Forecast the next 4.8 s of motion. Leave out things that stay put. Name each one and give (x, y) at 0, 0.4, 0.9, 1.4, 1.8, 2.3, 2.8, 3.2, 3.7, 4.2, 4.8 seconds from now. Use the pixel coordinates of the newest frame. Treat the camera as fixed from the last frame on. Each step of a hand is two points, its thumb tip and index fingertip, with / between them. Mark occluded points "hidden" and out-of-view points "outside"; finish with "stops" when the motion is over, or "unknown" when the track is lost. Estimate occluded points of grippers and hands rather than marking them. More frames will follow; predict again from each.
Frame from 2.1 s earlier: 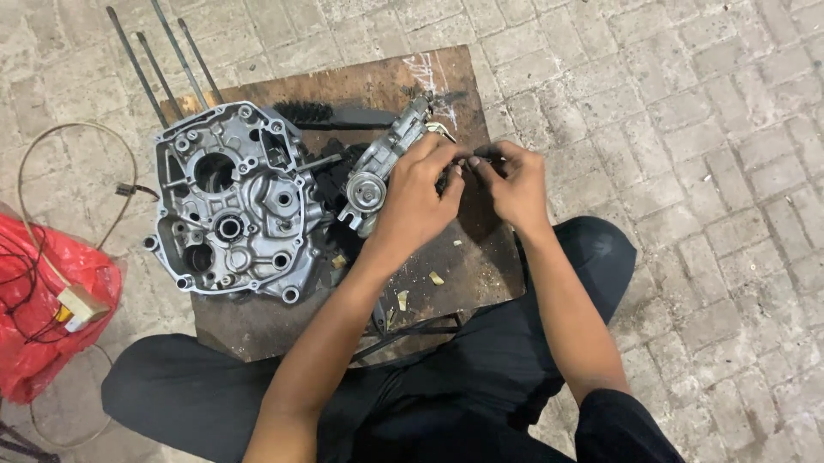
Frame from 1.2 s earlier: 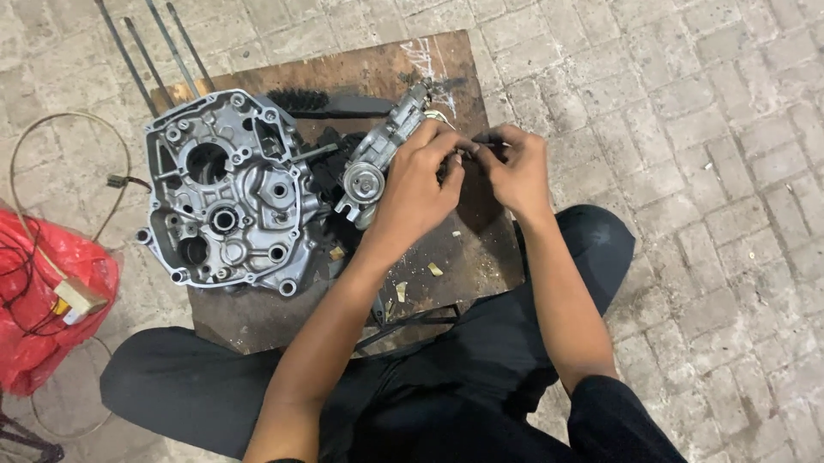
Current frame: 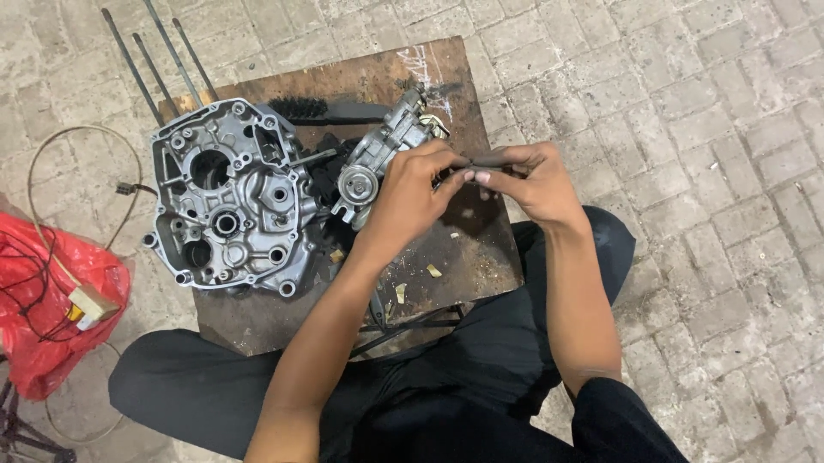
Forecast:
silver metal carburetor: (386, 156) (387, 158) (385, 156) (388, 155) (392, 148) (389, 148) (391, 150) (400, 152) (411, 157) (411, 164) (415, 167)
thin dark metal pick tool: (487, 168) (486, 172) (488, 178) (476, 150) (484, 145) (473, 149) (472, 150) (489, 153) (488, 164) (489, 161) (483, 160)
left hand: (463, 175)/(468, 170) (462, 177)/(468, 180) (465, 184)/(462, 190) (474, 204)/(474, 194) (405, 157)/(402, 143) (405, 150)/(396, 155) (402, 155)/(394, 157) (419, 169)/(418, 177) (433, 177)/(434, 192) (444, 193)/(441, 206) (448, 200)/(445, 207)
right hand: (480, 178)/(480, 165) (481, 180)/(479, 170) (481, 188)/(481, 181) (471, 158)/(473, 147) (482, 150)/(487, 146) (475, 149)/(481, 151) (477, 149)/(477, 151) (492, 154)/(491, 152) (487, 169)/(486, 161) (482, 163)/(485, 158) (475, 162)/(476, 157)

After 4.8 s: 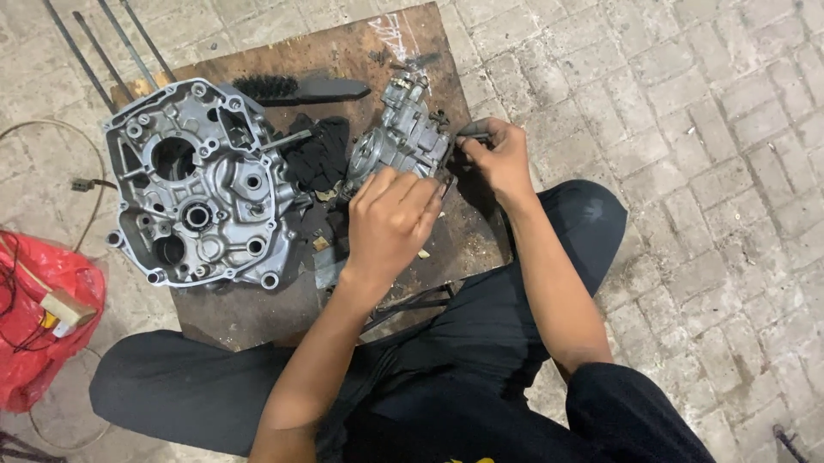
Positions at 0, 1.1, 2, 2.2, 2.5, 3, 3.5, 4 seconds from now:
right hand: (461, 140)/(462, 135) (456, 141)/(458, 138) (478, 141)/(483, 133) (461, 148)/(464, 138) stops

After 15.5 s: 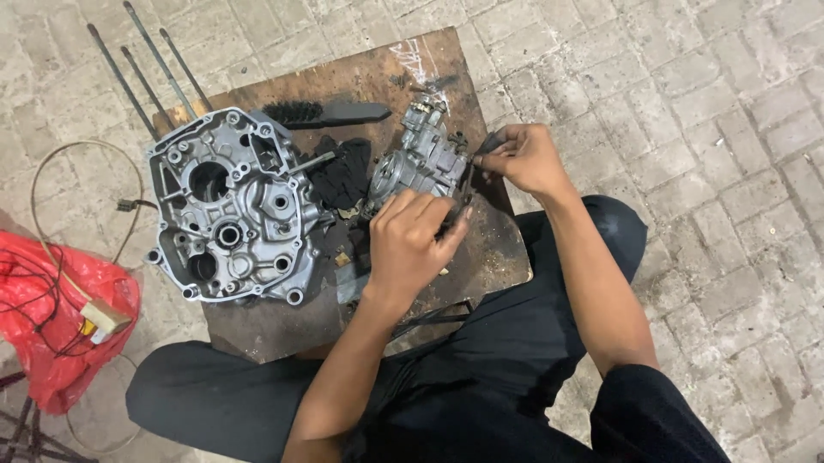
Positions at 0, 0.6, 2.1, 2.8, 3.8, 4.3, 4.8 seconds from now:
silver metal carburetor: (417, 171) (412, 168) (404, 164) (394, 159) (403, 151) (392, 152) (385, 150)
thin dark metal pick tool: (483, 153) (481, 150) (470, 155) (471, 142) (469, 128) (469, 128) (486, 113)
left hand: (468, 207)/(450, 208) (420, 188)/(416, 197) (393, 158)/(393, 168) (362, 147)/(367, 153) (439, 126)/(442, 108) stops
right hand: (481, 160)/(489, 153) (480, 159)/(478, 151) (462, 153)/(469, 153) (471, 143)/(484, 136) (467, 137)/(467, 138) (474, 133)/(475, 129) (495, 121)/(497, 121)

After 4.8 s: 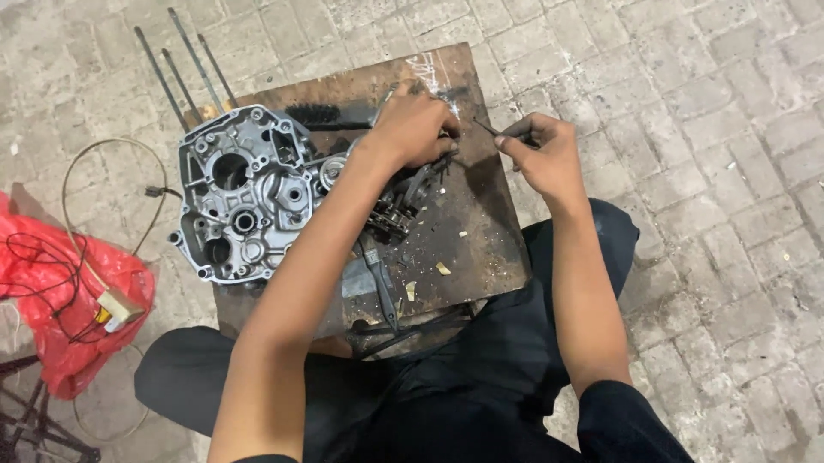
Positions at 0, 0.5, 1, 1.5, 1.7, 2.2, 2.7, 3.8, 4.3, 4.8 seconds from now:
silver metal carburetor: (399, 165) (400, 164) (405, 166) (394, 164) (394, 165) (391, 167) (381, 163) stops
thin dark metal pick tool: (497, 134) (472, 184) (486, 156) (479, 140) (479, 139) (464, 154) (458, 154) (461, 151) (463, 149) (480, 148)
left hand: (447, 145)/(452, 133) (447, 145)/(450, 132) (401, 172)/(400, 152) (370, 186)/(350, 148) (369, 185)/(348, 153) (362, 188)/(341, 151) stops
right hand: (505, 142)/(507, 142) (485, 188)/(485, 183) (480, 158)/(483, 152) (489, 137)/(486, 148) (488, 138)/(484, 149) (457, 155)/(464, 148) (453, 160)/(459, 150) (458, 161)/(463, 152) (457, 157)/(462, 148) (473, 150)/(476, 147)

